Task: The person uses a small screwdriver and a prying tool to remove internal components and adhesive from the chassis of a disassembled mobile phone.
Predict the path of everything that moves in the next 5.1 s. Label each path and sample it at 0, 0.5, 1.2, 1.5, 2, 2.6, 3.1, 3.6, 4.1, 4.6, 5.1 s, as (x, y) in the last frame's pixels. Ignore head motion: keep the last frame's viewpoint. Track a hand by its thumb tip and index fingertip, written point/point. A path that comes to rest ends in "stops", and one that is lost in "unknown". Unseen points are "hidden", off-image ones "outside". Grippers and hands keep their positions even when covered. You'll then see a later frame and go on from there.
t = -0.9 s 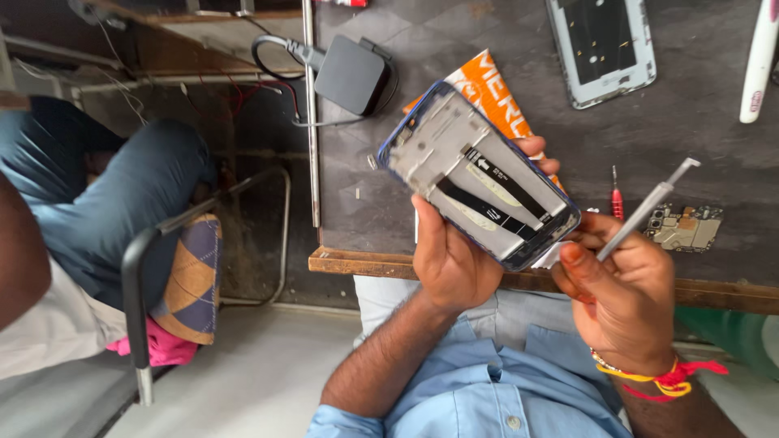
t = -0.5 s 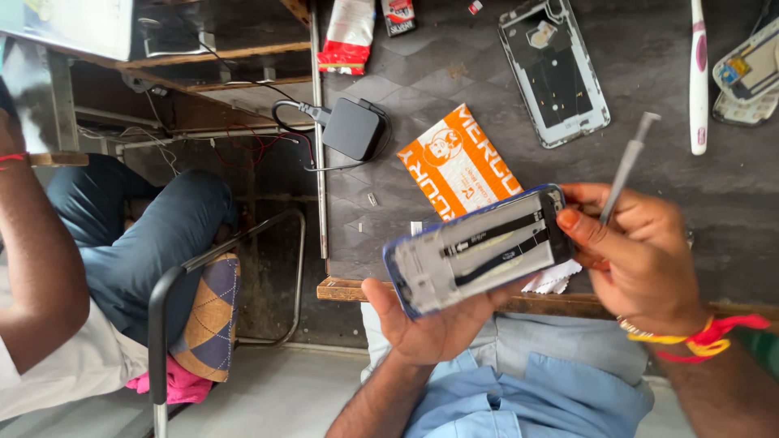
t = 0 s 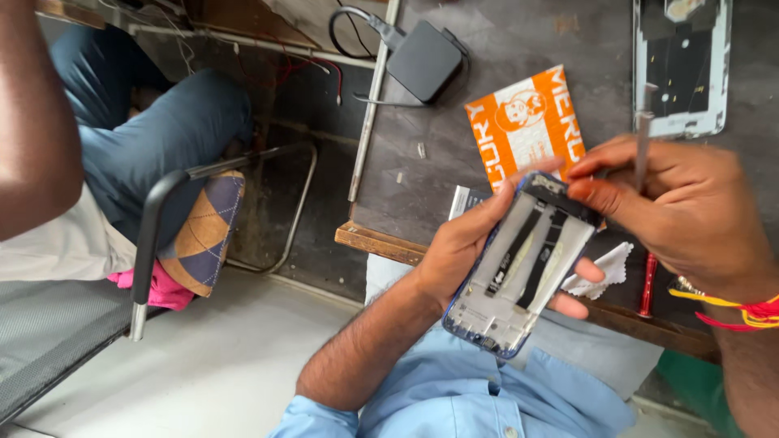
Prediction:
blue-edged phone chassis: (521, 264) (521, 226) (520, 229) (514, 229) (511, 228) (514, 230) (514, 226) (520, 223) stops
metal prying tool: (641, 144) (589, 178) (568, 191) (554, 204) (550, 212) (577, 228) (556, 228) (573, 232) (674, 199) (639, 175) (628, 180)
left hand: (492, 181)/(558, 175) (502, 151)/(557, 154) (495, 147)/(554, 133) (491, 142)/(556, 127) (496, 149)/(555, 127) (500, 142)/(557, 120) (514, 153)/(560, 126) (528, 172)/(560, 141) (525, 177)/(586, 158) (524, 161)/(584, 158) (514, 155)/(578, 151)
right hand: (584, 190)/(577, 174) (574, 159)/(569, 135) (539, 181)/(544, 140) (540, 173)/(539, 139) (534, 171)/(537, 138) (546, 181)/(557, 145) (540, 176)/(559, 147) (559, 184)/(573, 152) (693, 181)/(690, 179) (613, 177)/(619, 165) (602, 175)/(607, 167)

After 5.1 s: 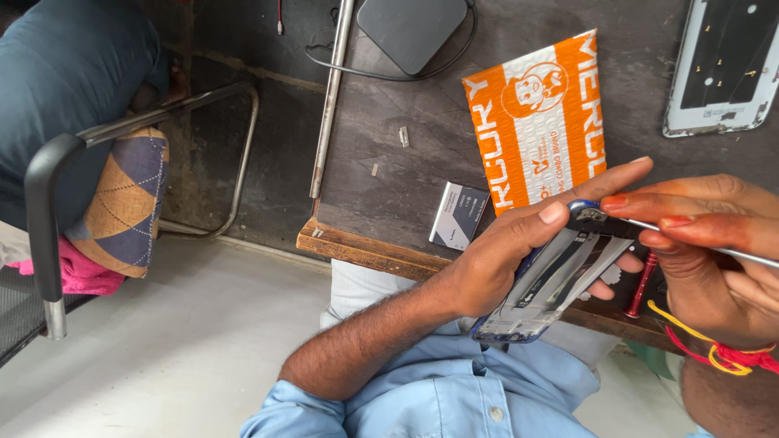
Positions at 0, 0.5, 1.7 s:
metal prying tool: (699, 243) (678, 251) (675, 241)
left hand: (558, 199)/(622, 178) (546, 204)/(614, 176) (542, 202)/(606, 171)
right hand: (664, 230)/(671, 220) (628, 228)/(641, 227) (620, 213)/(612, 203)

